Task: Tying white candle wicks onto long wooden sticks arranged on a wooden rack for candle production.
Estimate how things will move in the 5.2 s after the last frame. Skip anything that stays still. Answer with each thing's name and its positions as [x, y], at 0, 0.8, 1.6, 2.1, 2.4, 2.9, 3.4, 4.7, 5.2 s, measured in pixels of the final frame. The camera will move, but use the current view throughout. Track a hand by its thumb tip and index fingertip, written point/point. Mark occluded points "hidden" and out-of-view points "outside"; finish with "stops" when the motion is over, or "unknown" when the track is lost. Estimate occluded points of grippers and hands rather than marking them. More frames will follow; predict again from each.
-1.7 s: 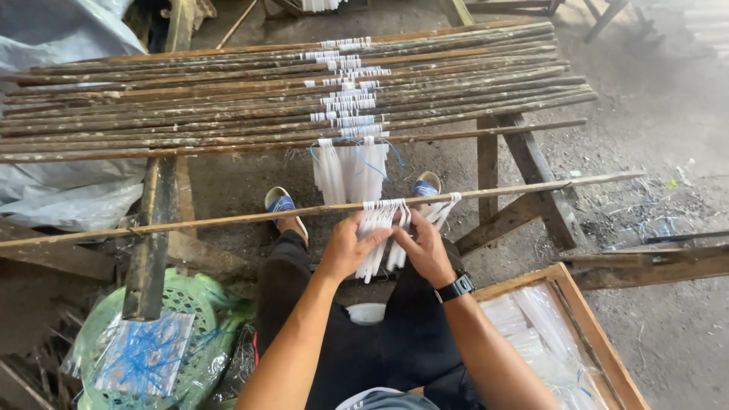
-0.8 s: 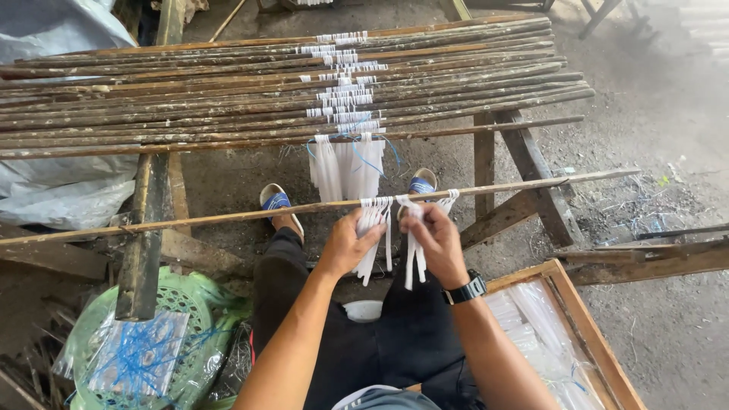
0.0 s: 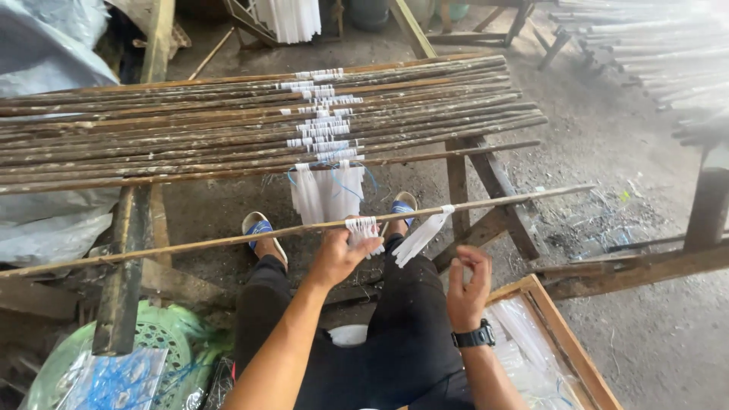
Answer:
thin light-brown wooden stick: [319, 225] [303, 233] [326, 214] [330, 211] [332, 215] [325, 216] [312, 226] stops
bundle of white candles: [362, 233] [346, 252] [334, 265] [325, 250] [324, 273] [314, 261] [337, 250] stops
piece of blue string: hidden hidden hidden hidden outside outside [326, 307] [401, 305] [392, 311]
left hand: [379, 244]/[372, 236] [353, 293]/[334, 275] [160, 371]/[173, 378] outside outside outside [342, 341]/[338, 342] [367, 353]/[365, 322] [379, 337]/[369, 323]
right hand: [460, 259]/[461, 248] [370, 237]/[363, 219] [348, 230]/[346, 215] [348, 229]/[345, 215] [334, 234]/[340, 219] [334, 241]/[331, 220] [348, 335]/[337, 321] [389, 322]/[388, 333] [380, 330]/[375, 335]

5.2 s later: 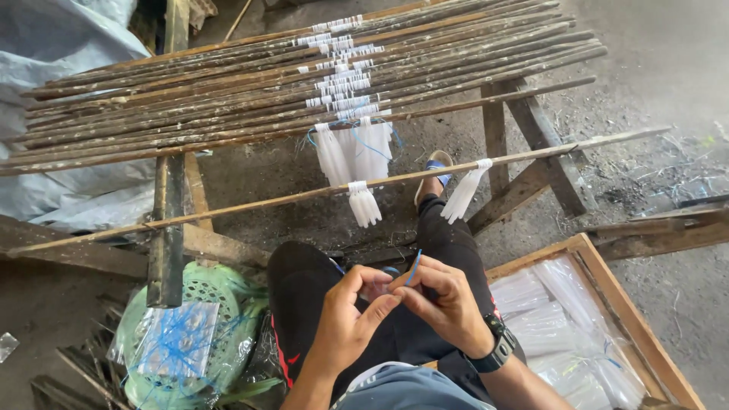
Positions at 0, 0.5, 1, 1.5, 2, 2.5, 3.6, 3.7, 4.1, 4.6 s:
bundle of white candles: [363, 205] [363, 205] [363, 205] [363, 205] [363, 205] [363, 205] [341, 235] [346, 231] [355, 226] [349, 223]
piece of blue string: [411, 271] [405, 289] [342, 298] [311, 271] [373, 295] [355, 236] hidden hidden hidden [332, 181]
left hand: [398, 297]/[389, 283] [401, 300]/[397, 276] [292, 265]/[309, 264] [278, 267]/[248, 240] [386, 306]/[376, 288] [317, 238]/[316, 244] [285, 175]/[283, 184] [284, 175]/[283, 184] [285, 178]/[282, 185] [289, 181]/[283, 188]
right hand: [397, 290]/[393, 295] [396, 290]/[391, 292] [366, 306]/[348, 317] [382, 286]/[377, 290] [383, 298]/[376, 300] [402, 228]/[399, 220] [342, 190]/[355, 194] [348, 183]/[359, 187] [353, 180]/[358, 174] [358, 182]/[370, 185]

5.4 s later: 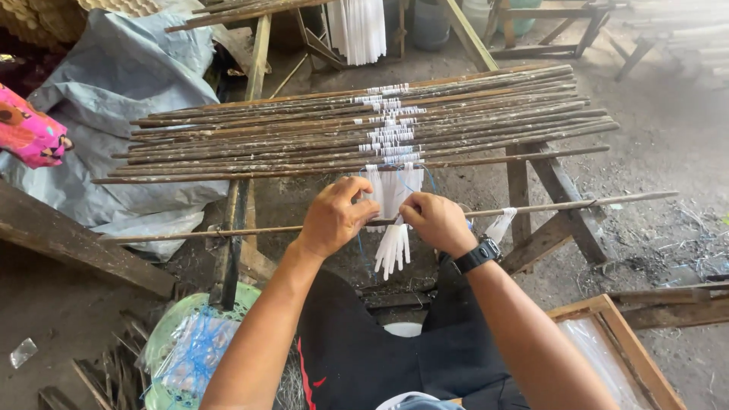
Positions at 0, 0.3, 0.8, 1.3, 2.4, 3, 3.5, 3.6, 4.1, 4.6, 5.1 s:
piece of blue string: [374, 219] [377, 218] [379, 217] [398, 216] [387, 228] [371, 232] [407, 204] [424, 192] [415, 202] [426, 197] [420, 196]
left hand: [379, 207]/[372, 209] [382, 211]/[376, 211] [385, 206]/[376, 207] [392, 213]/[387, 216] [350, 230]/[353, 236] [335, 252]/[338, 249] [410, 194]/[414, 195] [423, 191]/[422, 191] [429, 204]/[429, 201] [427, 204]/[430, 204] [424, 208]/[425, 206]
right hand: [399, 209]/[410, 216] [401, 209]/[407, 214] [403, 207]/[410, 212] [405, 207]/[412, 213] [412, 202]/[416, 204] [425, 197]/[425, 201] [432, 195]/[432, 201] [427, 195]/[430, 201] [432, 190]/[436, 197] [436, 201]/[427, 187] [425, 201]/[425, 199]

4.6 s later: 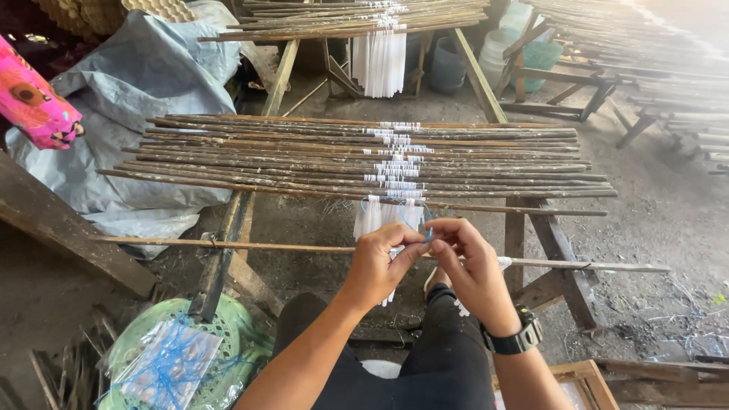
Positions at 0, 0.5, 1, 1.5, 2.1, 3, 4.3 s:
piece of blue string: [427, 237] [422, 236] [431, 234] [431, 241] [435, 258] [424, 279] [435, 278]
left hand: [428, 244]/[430, 244] [424, 247]/[426, 246] [431, 240]/[429, 239] [436, 246]/[436, 246] [432, 262]/[426, 264] [425, 273]/[421, 273] [435, 268]/[433, 272]
right hand: [436, 242]/[429, 226] [426, 241]/[426, 239] [435, 238]/[435, 238] [436, 242]/[437, 240] [441, 250]/[444, 258] [432, 289]/[427, 299] [448, 278]/[441, 284]

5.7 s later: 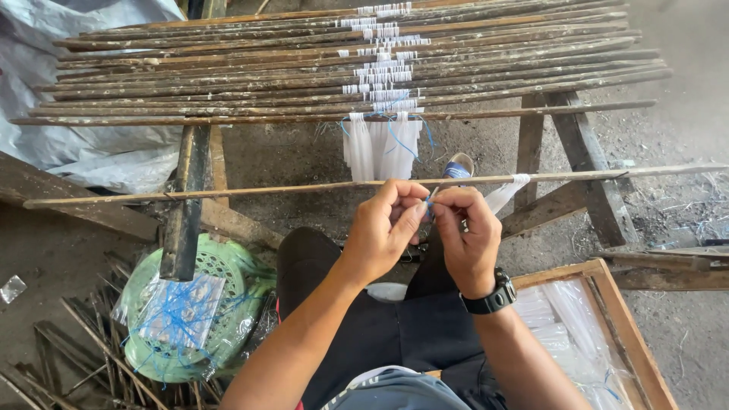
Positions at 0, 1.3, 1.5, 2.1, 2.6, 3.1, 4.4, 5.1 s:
piece of blue string: [429, 203] [439, 214] [424, 203] [421, 227] [416, 220] [380, 163] stops
dark thin stick with tied candles: [355, 117] [355, 117] [355, 117] [355, 117] [355, 117] [355, 117] [357, 138] [357, 110]
thick wax-speckled wooden stick: [358, 108] [358, 108] [358, 108] [358, 108] [358, 108] [359, 105] [377, 38] [340, 150]
large bunch of white candles: hidden hidden hidden hidden hidden [398, 105] [413, 70] [365, 203]
left hand: [421, 206]/[426, 196] [416, 223]/[420, 204] [414, 206]/[413, 200] [410, 207]/[406, 207] [391, 231]/[385, 240] [338, 114]/[337, 107] [322, 55]/[290, 44] [240, 184]/[197, 164]
right hand: [436, 201]/[436, 201] [421, 212]/[416, 211] [419, 207]/[424, 212] [403, 213]/[402, 187] [426, 213]/[419, 192] [447, 145]/[448, 116] [429, 144]/[452, 97] [445, 113]/[457, 110]

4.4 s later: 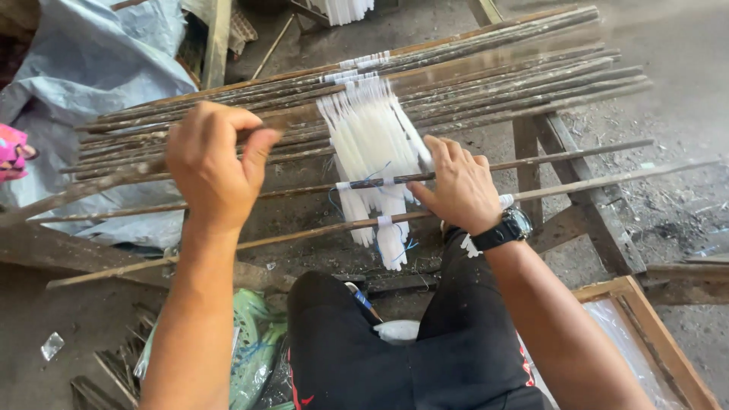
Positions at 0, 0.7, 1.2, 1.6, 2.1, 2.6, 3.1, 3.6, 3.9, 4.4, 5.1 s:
thin light-brown wooden stick: [362, 223] [362, 223] [360, 214] [356, 188] [344, 191] stops
bundle of white candles: [391, 244] [391, 244] [381, 217] [373, 196] [368, 209] stops
small bundle of white candles: [472, 245] [472, 245] [475, 206] [478, 177] [453, 209] stops
dark thin stick with tied candles: [344, 186] [342, 159] stops
thick wax-speckled wooden stick: [342, 100] [307, 219] [352, 217] [352, 216] [351, 228] [350, 241] [340, 242] stops
large bunch of white candles: [370, 134] [318, 282] [369, 233] [370, 237] [375, 243] [379, 255] [364, 265] [372, 261] [363, 262] [366, 263] [369, 261]
few white candles: hidden hidden hidden hidden hidden [404, 253] [430, 279] [417, 258] [419, 288] [418, 282] [415, 257]
left hand: [281, 134]/[253, 126] [193, 280]/[156, 265] [297, 235]/[276, 233] [300, 233]/[280, 232] [308, 236]/[295, 238] [313, 234]/[301, 248] [307, 241]/[298, 250] stops
right hand: [411, 187]/[428, 140] [422, 156]/[434, 152] [420, 211]/[409, 193] [415, 204]/[403, 181] [419, 249]/[414, 225] [407, 251]/[412, 247] [421, 247]/[424, 243] [394, 248]/[409, 254] [420, 250]/[422, 242] [417, 274]/[406, 252] [421, 258]/[430, 235]

